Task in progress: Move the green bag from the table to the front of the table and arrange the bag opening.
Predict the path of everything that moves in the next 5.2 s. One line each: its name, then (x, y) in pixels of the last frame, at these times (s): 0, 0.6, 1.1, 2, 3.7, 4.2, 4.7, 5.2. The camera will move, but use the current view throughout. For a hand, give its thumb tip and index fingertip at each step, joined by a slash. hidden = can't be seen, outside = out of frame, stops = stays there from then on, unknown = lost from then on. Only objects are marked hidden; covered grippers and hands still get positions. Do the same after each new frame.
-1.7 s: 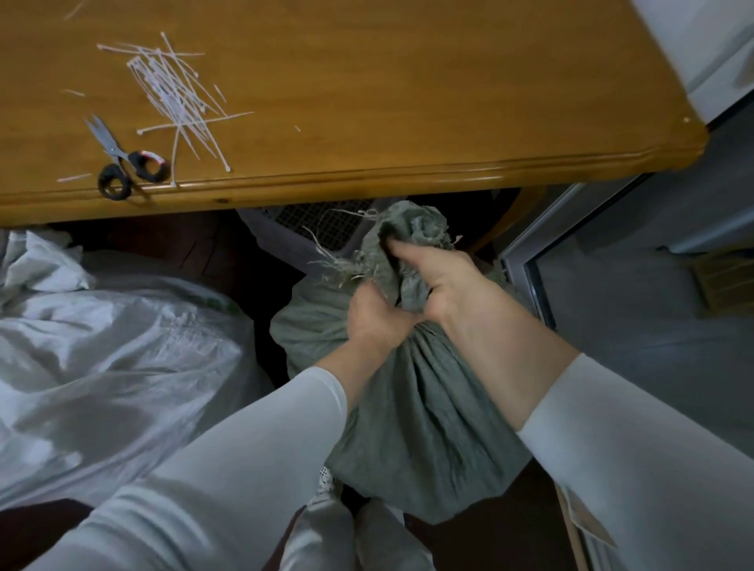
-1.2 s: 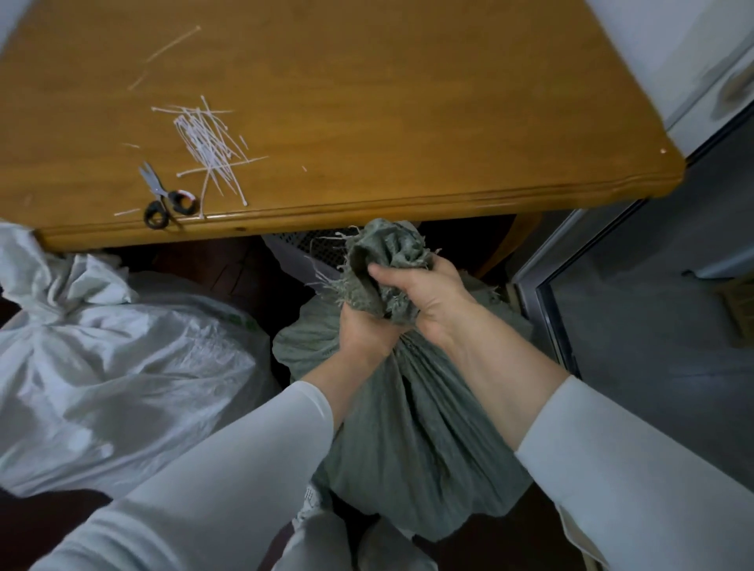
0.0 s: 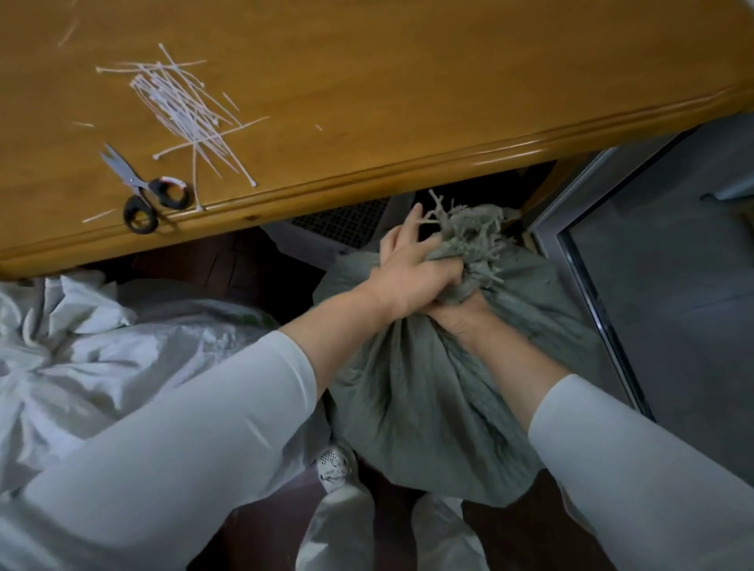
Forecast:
green woven bag: (442, 359) (432, 336) (434, 332) (440, 347) (427, 335) (432, 340) (438, 344) (436, 351)
left hand: (464, 283)/(475, 261) (460, 348)/(413, 251) (472, 297)/(442, 276) (445, 316)/(430, 306) (423, 269)/(396, 251) unknown
right hand: (439, 262)/(425, 244) (416, 272)/(420, 264) (403, 239)/(428, 247) (437, 287)/(413, 279) (433, 301)/(439, 296) unknown

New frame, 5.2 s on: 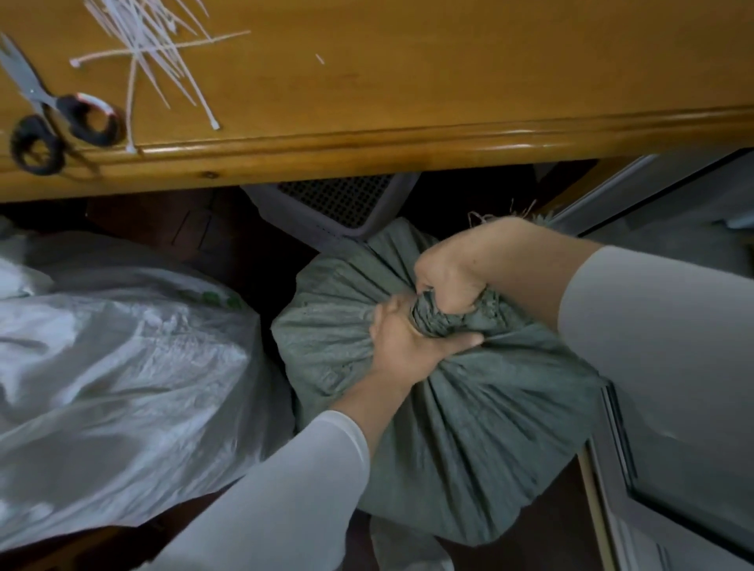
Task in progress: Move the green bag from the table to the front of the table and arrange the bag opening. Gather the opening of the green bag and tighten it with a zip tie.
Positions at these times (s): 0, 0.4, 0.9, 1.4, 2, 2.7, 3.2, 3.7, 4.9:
green woven bag: (434, 377) (423, 378) (395, 363) (385, 357) (428, 364) (442, 390) (441, 392) (439, 381) (436, 372)
white zip tie: (178, 55) (178, 55) (178, 55) (178, 49) (410, 166) (432, 268) hidden hidden (386, 326)
left hand: (490, 341)/(441, 304) (407, 292)/(376, 310) (358, 250)/(365, 291) (361, 249)/(361, 289) (400, 270)/(397, 299) (406, 348)/(406, 335) (426, 332)/(433, 303) (419, 304)/(407, 304) (394, 314)/(388, 318)
right hand: (454, 297)/(445, 303) (367, 252)/(342, 246) (257, 179)/(249, 179) (224, 122)/(240, 122) (469, 219)/(470, 208) (498, 283)/(491, 273) (460, 314)/(449, 316) (484, 294)/(466, 307) (388, 325)/(398, 324)

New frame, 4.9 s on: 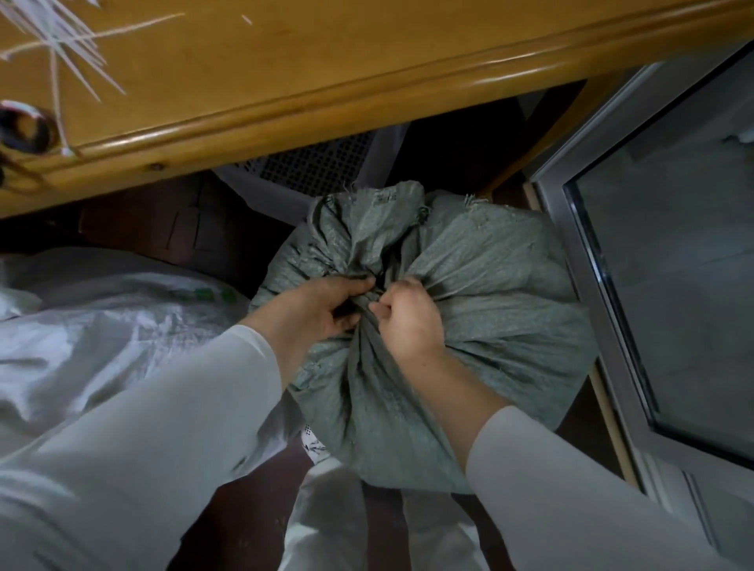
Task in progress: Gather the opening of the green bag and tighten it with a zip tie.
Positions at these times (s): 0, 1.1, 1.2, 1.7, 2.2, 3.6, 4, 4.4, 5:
green woven bag: (430, 336) (421, 332) (419, 323) (414, 334) (412, 337) stops
left hand: (380, 283)/(375, 289) (370, 282)/(368, 288) (363, 277)/(367, 284) (387, 308)/(394, 268) (376, 308)/(355, 272) (372, 300)/(373, 290) (369, 298)/(372, 291) (371, 294)/(372, 292) (379, 297)/(380, 296)
right hand: (375, 295)/(387, 293) (381, 286)/(387, 287) (381, 279)/(383, 280) (378, 304)/(381, 298) (372, 292)/(373, 291) (385, 297)/(379, 292) (386, 307)/(383, 297) (384, 301)/(384, 298) (381, 300)/(381, 300)

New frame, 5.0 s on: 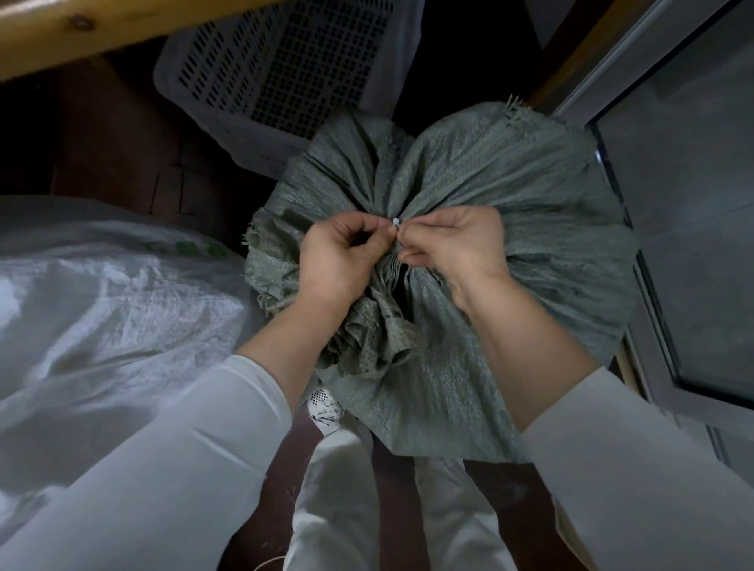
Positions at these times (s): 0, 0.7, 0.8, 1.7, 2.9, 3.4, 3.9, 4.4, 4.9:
white zip tie: (396, 223) (396, 229) (396, 231) (397, 241) (406, 246) (403, 243) (397, 244) (391, 245) (400, 248)
left hand: (396, 230)/(397, 226) (392, 231)/(392, 226) (393, 235)/(393, 229) (406, 280)/(394, 240) (406, 253)/(398, 250) (411, 250)/(399, 252) (400, 254)/(398, 250) (404, 253)/(374, 235) (401, 253)/(380, 235)
right hand: (398, 233)/(400, 230) (396, 236)/(396, 232) (398, 241)/(396, 235) (401, 244)/(419, 229) (408, 230)/(405, 234) (408, 240)/(409, 247) (423, 243)/(423, 249) (406, 252)/(418, 261) (417, 249)/(432, 257)

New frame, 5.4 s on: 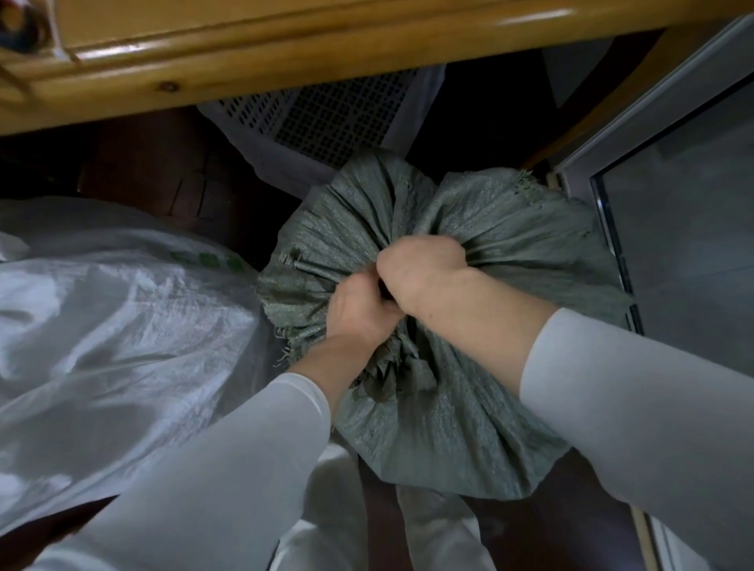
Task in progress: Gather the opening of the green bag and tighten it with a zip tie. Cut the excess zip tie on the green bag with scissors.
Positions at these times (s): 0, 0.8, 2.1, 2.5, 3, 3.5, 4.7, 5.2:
black-handled scissors: (17, 24) (17, 24) (17, 24) (17, 24) (17, 24) (17, 24) (17, 24) outside
left hand: (396, 296)/(385, 287) (410, 292)/(398, 262) (412, 294)/(413, 289) (413, 288)/(412, 285) (413, 293)/(410, 290) (421, 301)/(419, 288) (84, 128)/(98, 109) outside
right hand: (406, 282)/(395, 272) (415, 289)/(412, 287) (414, 295)/(436, 299) (416, 293)/(438, 297) (421, 304)/(441, 310) (429, 298)/(432, 311) (95, 72)/(65, 83) outside

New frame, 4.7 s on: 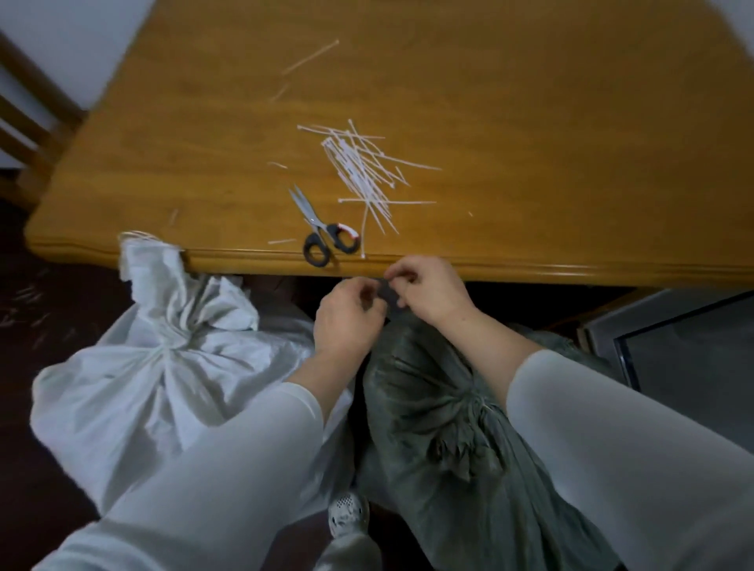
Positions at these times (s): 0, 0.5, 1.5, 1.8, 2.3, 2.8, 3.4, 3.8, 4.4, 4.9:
black-handled scissors: (319, 228) (320, 224) (542, 283) (595, 379) (557, 429) (533, 448) (519, 447) (512, 449) (503, 449) (512, 462)
left hand: (377, 295)/(376, 284) (313, 247)/(302, 238) (515, 301)/(521, 298) (497, 373)/(502, 394) (494, 412)/(483, 418) (474, 406)/(481, 419) (475, 418)/(479, 415) (479, 421)/(482, 412) (477, 422)/(483, 412) (488, 425)/(486, 418)
right hand: (393, 277)/(380, 279) (358, 225)/(349, 231) (540, 291)/(539, 315) (622, 381)/(595, 410) (557, 449)/(562, 460) (536, 446)/(550, 492) (521, 444)/(535, 486) (515, 444)/(521, 484) (501, 470)/(519, 486) (500, 476)/(525, 512)

